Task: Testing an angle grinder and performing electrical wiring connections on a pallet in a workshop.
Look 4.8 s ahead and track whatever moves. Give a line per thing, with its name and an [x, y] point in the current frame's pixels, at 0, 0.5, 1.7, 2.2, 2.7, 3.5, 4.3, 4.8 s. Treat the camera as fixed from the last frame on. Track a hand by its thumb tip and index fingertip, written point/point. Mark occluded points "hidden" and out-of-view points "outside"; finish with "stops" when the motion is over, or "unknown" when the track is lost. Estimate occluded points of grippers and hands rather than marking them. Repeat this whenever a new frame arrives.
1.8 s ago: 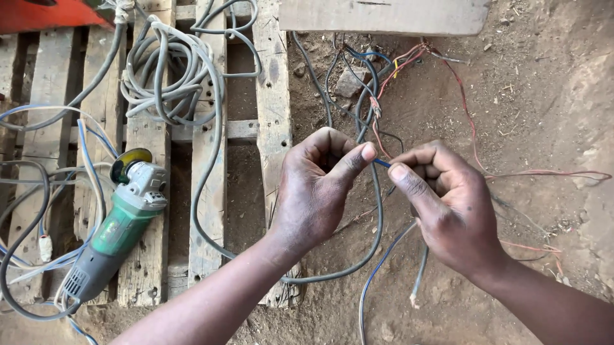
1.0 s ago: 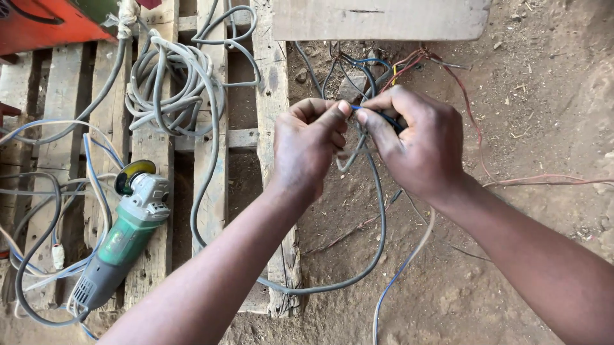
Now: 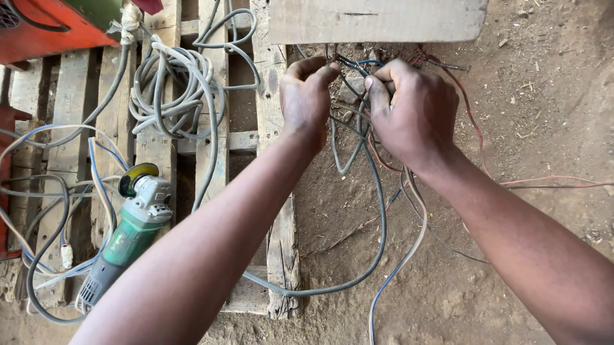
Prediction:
blue and grey twin power cord: [423, 220] [422, 219] [414, 213] [412, 214] [410, 216] stops
left hand: [338, 67]/[323, 60] [340, 69]/[336, 62] [334, 73]/[332, 59] [339, 73]/[338, 64] [337, 72]/[334, 62] [338, 73]/[329, 57] [326, 60]/[328, 57] [329, 60]/[331, 58]
right hand: [371, 79]/[376, 82] [363, 79]/[366, 84] [361, 67]/[364, 70] [350, 70]/[352, 67] [348, 70]/[350, 66] [354, 75]/[351, 63] [350, 73]/[349, 68] [348, 78]/[346, 54]

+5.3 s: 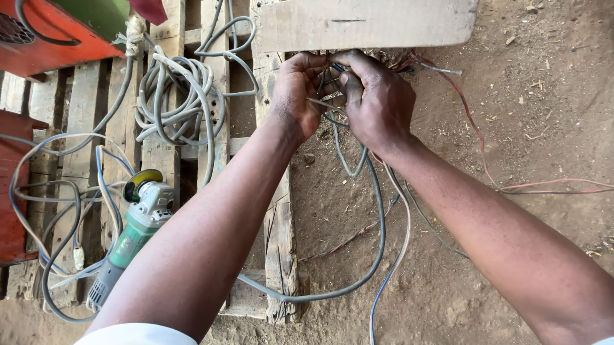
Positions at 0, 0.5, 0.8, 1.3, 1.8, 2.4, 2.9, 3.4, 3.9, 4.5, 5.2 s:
blue and grey twin power cord: [409, 218] [409, 227] [410, 228] [402, 225] [399, 225] [372, 211] [378, 211] [376, 212] [373, 210] [375, 215] [376, 225]
left hand: [323, 62]/[329, 61] [328, 57]/[331, 57] [326, 57]/[329, 56] [323, 58]/[330, 57] [324, 62]/[333, 58] [334, 67]/[328, 65] [332, 52]/[329, 65] [332, 58]/[323, 60] [329, 57]/[320, 69] [334, 56]/[324, 66] [334, 68]/[324, 64]
right hand: [348, 73]/[334, 57] [351, 93]/[338, 68] [346, 89]/[342, 82] [347, 74]/[347, 73] [345, 79]/[340, 78] [353, 49]/[355, 57] [346, 52]/[356, 71] [351, 63]/[355, 58] [354, 67]/[355, 61] [363, 102]/[362, 82] [455, 264]/[452, 251]

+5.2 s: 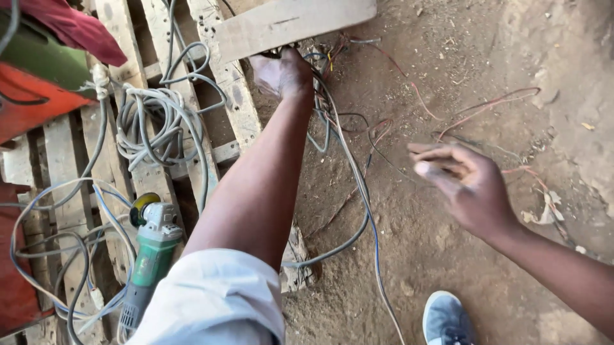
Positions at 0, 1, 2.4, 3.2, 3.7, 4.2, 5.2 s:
blue and grey twin power cord: [360, 182] [352, 169] [356, 144] [356, 143] [379, 193] [360, 156] [354, 161]
left hand: [289, 62]/[279, 60] [284, 61]/[279, 56] [288, 80]/[273, 81] [285, 66]/[284, 61] stops
right hand: [420, 175]/[416, 167] [366, 198]/[373, 210] [364, 73]/[353, 85] [354, 79]/[348, 82] [290, 115]/[290, 121] [307, 69]/[304, 67] [307, 56]/[319, 74]

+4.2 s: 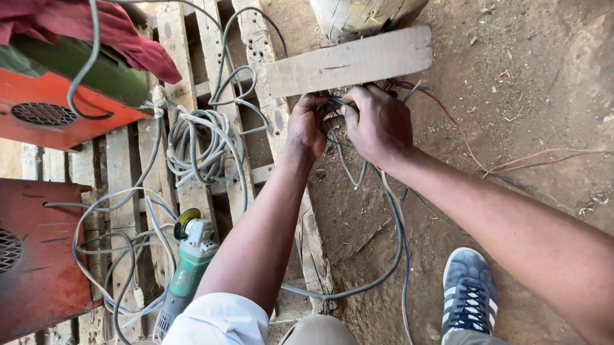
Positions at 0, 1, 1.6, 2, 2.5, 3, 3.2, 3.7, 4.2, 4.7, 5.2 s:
blue and grey twin power cord: [394, 201] [388, 205] [389, 204] [389, 206] [388, 202] [387, 202] [388, 203] [396, 216] [400, 220] [389, 226] [386, 230]
left hand: [325, 103]/[324, 96] [328, 104]/[326, 100] [328, 105]/[327, 100] [327, 104]/[325, 101] [331, 95]/[327, 92] [327, 94]/[327, 94] [326, 97]/[325, 96] [310, 112]/[305, 106] [397, 116]/[394, 118] [387, 111]/[382, 100] [379, 107]/[380, 109]
right hand: [348, 110]/[346, 107] [349, 95]/[359, 110] [345, 98]/[359, 103] [347, 102]/[356, 106] [347, 104]/[353, 112] [339, 100]/[349, 115] [338, 101]/[349, 110] [380, 124]/[387, 123] [405, 108]/[401, 106] [396, 119]/[393, 120] [393, 134]/[394, 135]

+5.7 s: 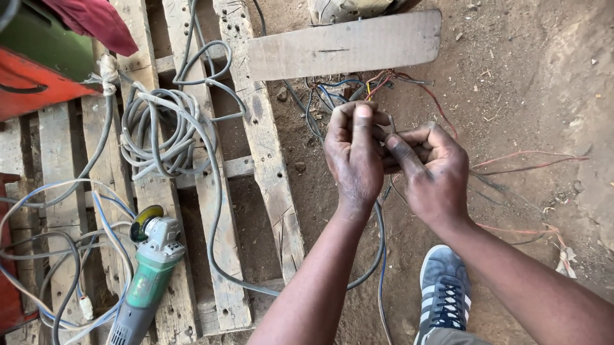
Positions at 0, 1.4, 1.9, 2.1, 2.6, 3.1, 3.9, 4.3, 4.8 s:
blue and grey twin power cord: [385, 249] [382, 229] [371, 246] [369, 242] [369, 247] [373, 238] [371, 245] [376, 229] [372, 215]
left hand: [359, 106]/[372, 108] [380, 100]/[382, 100] [371, 107]/[369, 87] [374, 103]/[374, 82] [381, 103]/[379, 82] [385, 102]/[380, 90] [390, 104]/[381, 90] [377, 100]/[381, 88] [369, 92]/[372, 83]
right hand: [392, 140]/[394, 142] [407, 110]/[410, 113] [408, 116]/[410, 115] [407, 112]/[409, 113] [401, 109]/[406, 114] [395, 101]/[403, 108] [396, 103]/[401, 110] [394, 101]/[400, 107] [413, 98]/[415, 102]

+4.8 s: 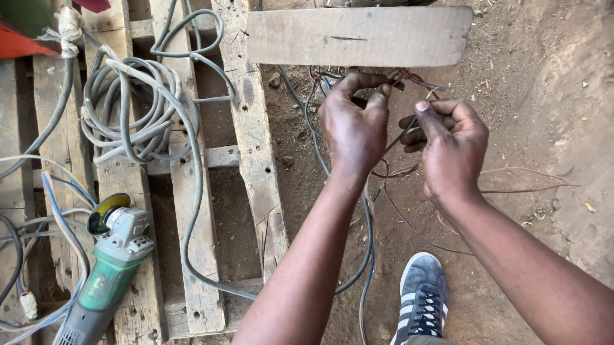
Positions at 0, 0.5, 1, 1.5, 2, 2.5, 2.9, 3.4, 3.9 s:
blue and grey twin power cord: [371, 225] [377, 256] [369, 283] [368, 290] [367, 303] [364, 193] [365, 188] [368, 276] [376, 254]
thin red wire: [430, 87] [430, 87] [429, 81] [440, 74] [438, 81] [475, 160] [487, 168] [472, 95] [410, 106]
left hand: [380, 91]/[385, 82] [411, 114]/[417, 103] [391, 117]/[395, 102] [392, 119]/[397, 105] [395, 116]/[399, 103] [399, 118]/[402, 103] [393, 99]/[400, 97] [398, 94]/[410, 90] [397, 90]/[410, 86]
right hand: [425, 103]/[426, 108] [422, 99]/[427, 104] [433, 95]/[435, 80] [460, 90]/[455, 78] [447, 99]/[445, 82] [457, 92]/[451, 81] [448, 81]/[455, 77] [446, 82]/[455, 83] [408, 112]/[425, 126]

